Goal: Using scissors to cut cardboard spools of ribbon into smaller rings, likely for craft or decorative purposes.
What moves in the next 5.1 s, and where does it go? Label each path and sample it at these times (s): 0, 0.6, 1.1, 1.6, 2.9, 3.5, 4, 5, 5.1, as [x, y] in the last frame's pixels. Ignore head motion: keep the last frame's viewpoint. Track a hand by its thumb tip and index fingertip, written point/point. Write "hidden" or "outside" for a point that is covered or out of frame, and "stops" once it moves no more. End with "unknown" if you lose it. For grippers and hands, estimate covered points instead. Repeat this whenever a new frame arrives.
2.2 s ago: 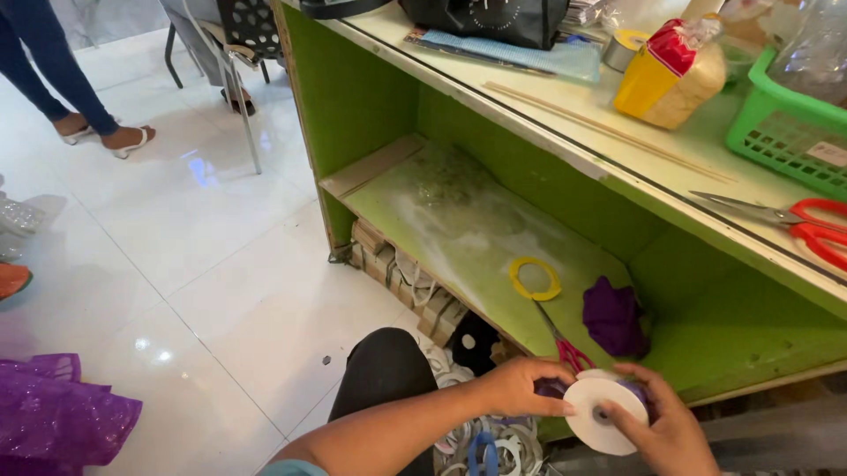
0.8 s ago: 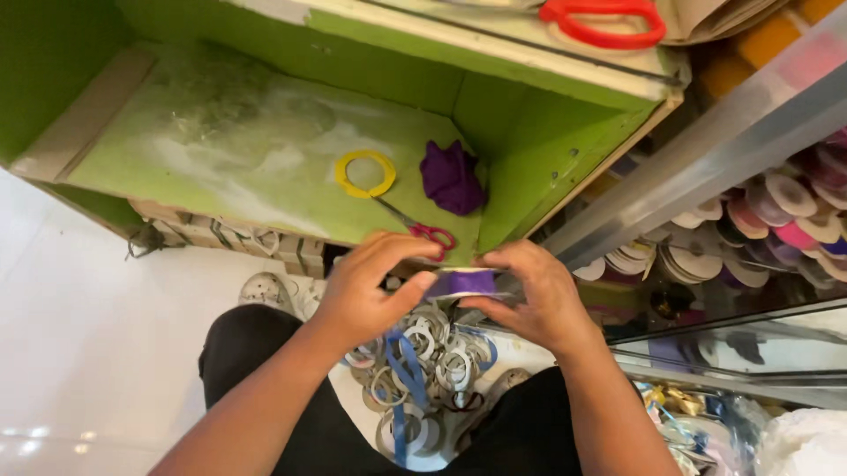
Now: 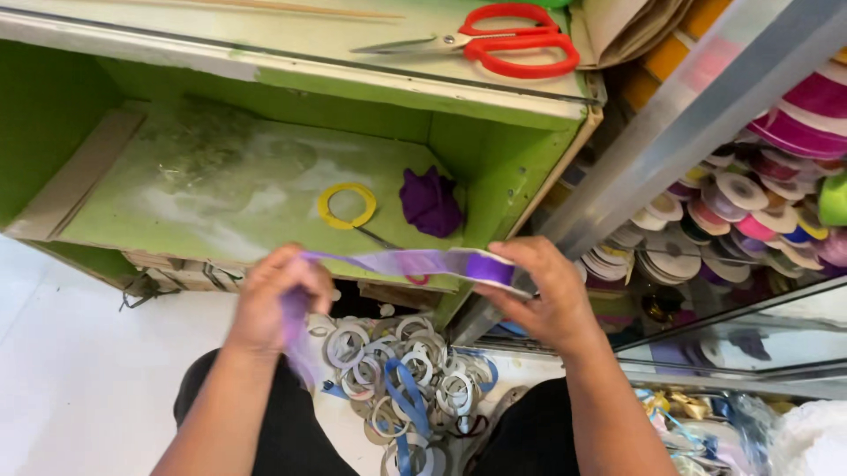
white cardboard spool of purple ribbon: [488, 270] [426, 275] [431, 278] [353, 240] [444, 306] [434, 303] [429, 311] [418, 308] [416, 310]
left hand: [301, 264]/[308, 278] [462, 446]/[444, 457] [423, 307]/[422, 263] [358, 265]/[340, 222] [434, 343]/[432, 303] [436, 335]/[430, 289] [432, 338]/[431, 296] [409, 325]/[415, 288] [406, 327]/[413, 291]
right hand: [484, 288]/[496, 249] [434, 292]/[434, 252] [434, 307]/[443, 242] [454, 277]/[397, 336] [457, 327]/[442, 292] [457, 326]/[450, 297] [454, 327]/[445, 308] [463, 300]/[448, 294] [464, 311]/[452, 306]

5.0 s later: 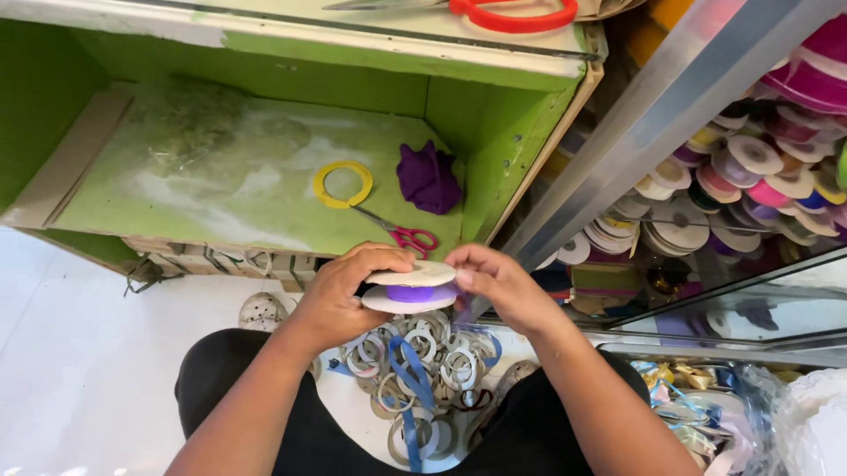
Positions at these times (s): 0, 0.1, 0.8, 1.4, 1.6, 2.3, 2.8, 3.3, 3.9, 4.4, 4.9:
white cardboard spool of purple ribbon: [412, 287] [410, 289] [437, 293] [435, 314] [437, 321] [427, 271] [426, 292] [427, 279] [417, 276] [416, 277] [424, 291]
left hand: [403, 304]/[407, 266] [400, 306]/[405, 269] [437, 309]/[430, 268] [449, 328]/[444, 292] [449, 345]/[441, 298] [417, 291]/[428, 259] [416, 292]/[429, 268] [432, 301]/[430, 263] [414, 277]/[411, 257] [414, 278]/[409, 260] [419, 289]/[419, 272]
right hand: [458, 277]/[443, 271] [459, 288]/[448, 284] [457, 277]/[458, 274] [457, 292]/[456, 288] [441, 313]/[438, 295] [438, 276]/[451, 274] [447, 278]/[454, 277] [443, 274]/[448, 272] [440, 280]/[442, 273] [452, 305]/[433, 287] [458, 297]/[440, 291]

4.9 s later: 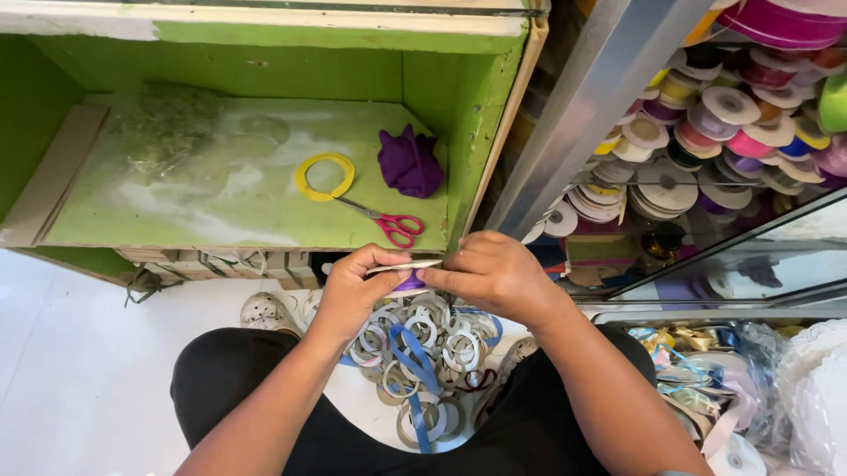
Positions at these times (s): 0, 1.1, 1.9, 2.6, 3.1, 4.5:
white cardboard spool of purple ribbon: [408, 276] [412, 270] [413, 268] [412, 270] [415, 275] [423, 295]
left hand: [405, 275]/[403, 259] [415, 271]/[408, 253] [422, 281]/[416, 265] [417, 271]/[408, 258] [419, 279]/[412, 264] [422, 311]/[430, 279]
right hand: [439, 279]/[421, 275] [424, 260]/[428, 256] [428, 261]/[415, 242] [424, 265]/[419, 253] [424, 271]/[419, 257] [448, 300]/[421, 266]

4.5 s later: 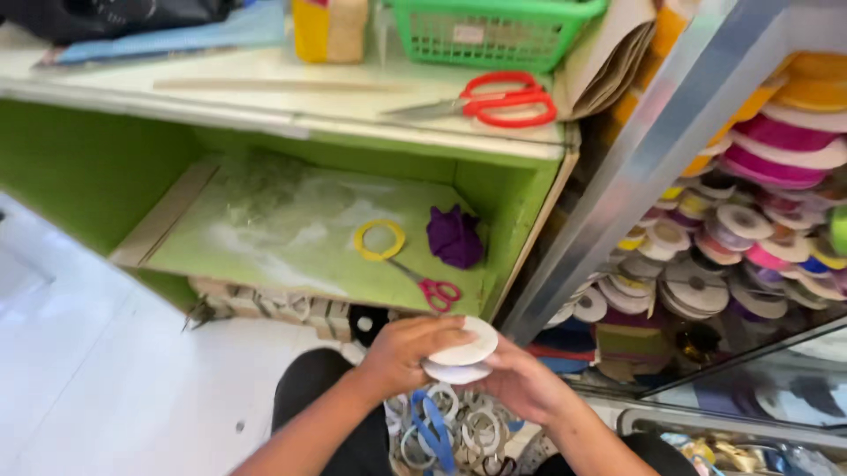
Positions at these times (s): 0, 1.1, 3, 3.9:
white cardboard spool of purple ribbon: [461, 350] [418, 321] [404, 343] [384, 315]
large red-handled scissors: [474, 103] [530, 254] hidden hidden
left hand: [458, 365]/[470, 335] [433, 339]/[420, 299] [391, 332]/[397, 332] [383, 339]/[369, 305]
right hand: [482, 358]/[459, 325] [526, 253]/[504, 238] [526, 226]/[508, 194] [433, 301]/[443, 296]

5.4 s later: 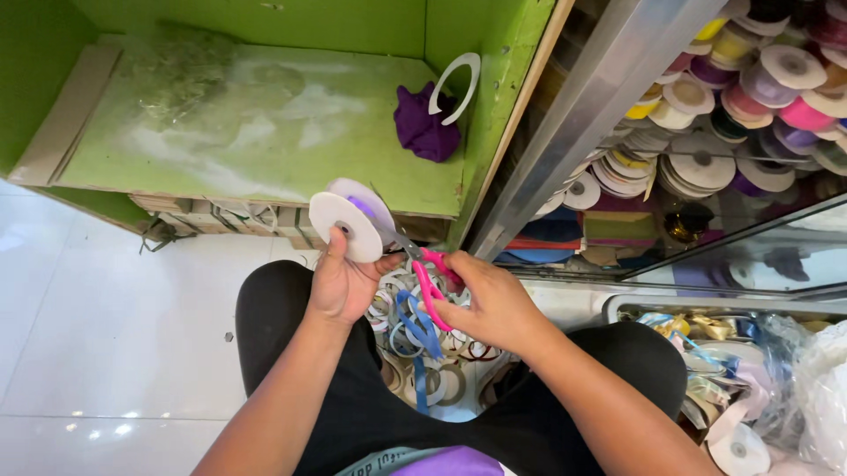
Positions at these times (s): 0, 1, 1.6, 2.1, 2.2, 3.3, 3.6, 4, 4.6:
white cardboard spool of purple ribbon: [352, 221] [369, 250] [373, 269] [372, 280] [368, 283] [391, 240] [397, 258] [397, 269] [396, 225]
small pink-handled scissors: [421, 262] [431, 263] [436, 279] [445, 277] [445, 280] [462, 256] [460, 263] [460, 271] [463, 243]
left hand: [333, 227]/[361, 215] [355, 262]/[363, 240] [365, 284]/[374, 258] [367, 297]/[383, 261] [363, 299]/[381, 269] [394, 264]/[400, 231] [403, 285]/[407, 247] [394, 291]/[405, 259] [394, 233]/[417, 198]
right hand: [430, 308]/[441, 276] [442, 305]/[452, 270] [448, 309]/[457, 282] [462, 306]/[466, 283] [466, 309]/[467, 281] [474, 282]/[481, 264] [468, 304]/[478, 267] [483, 305]/[485, 273] [473, 276]/[481, 247]

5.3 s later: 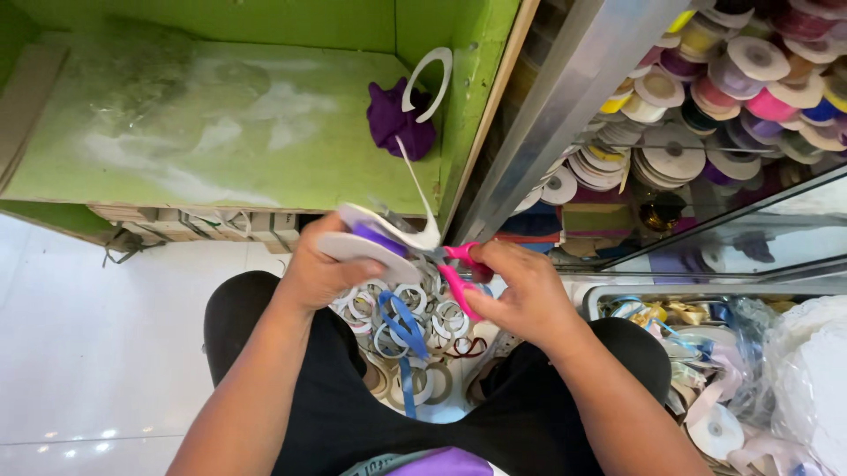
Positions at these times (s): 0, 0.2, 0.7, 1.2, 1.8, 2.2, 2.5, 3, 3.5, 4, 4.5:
white cardboard spool of purple ribbon: [372, 245] [375, 253] [379, 257] [389, 244] [376, 264] [379, 272] [367, 275] [357, 229] [408, 268] [407, 265] [324, 219]
small pink-handled scissors: [441, 259] [438, 264] [440, 265] [444, 250] [439, 265] [437, 269] [437, 274] [453, 257] [460, 238] [453, 242] [405, 276]
left hand: [382, 271]/[375, 232] [386, 282]/[382, 243] [387, 287]/[390, 254] [396, 261]/[394, 229] [385, 285]/[396, 243] [382, 302]/[396, 264] [367, 307]/[381, 271] [350, 248]/[370, 215] [425, 306]/[435, 299] [399, 292]/[389, 231] [294, 233]/[305, 208]
right hand: [456, 289]/[464, 263] [454, 297]/[463, 265] [456, 297]/[462, 271] [450, 290]/[461, 252] [454, 301]/[460, 268] [449, 314]/[455, 264] [450, 308]/[456, 280] [457, 299]/[447, 289] [429, 294]/[426, 254] [421, 296]/[438, 254] [405, 322]/[419, 295]

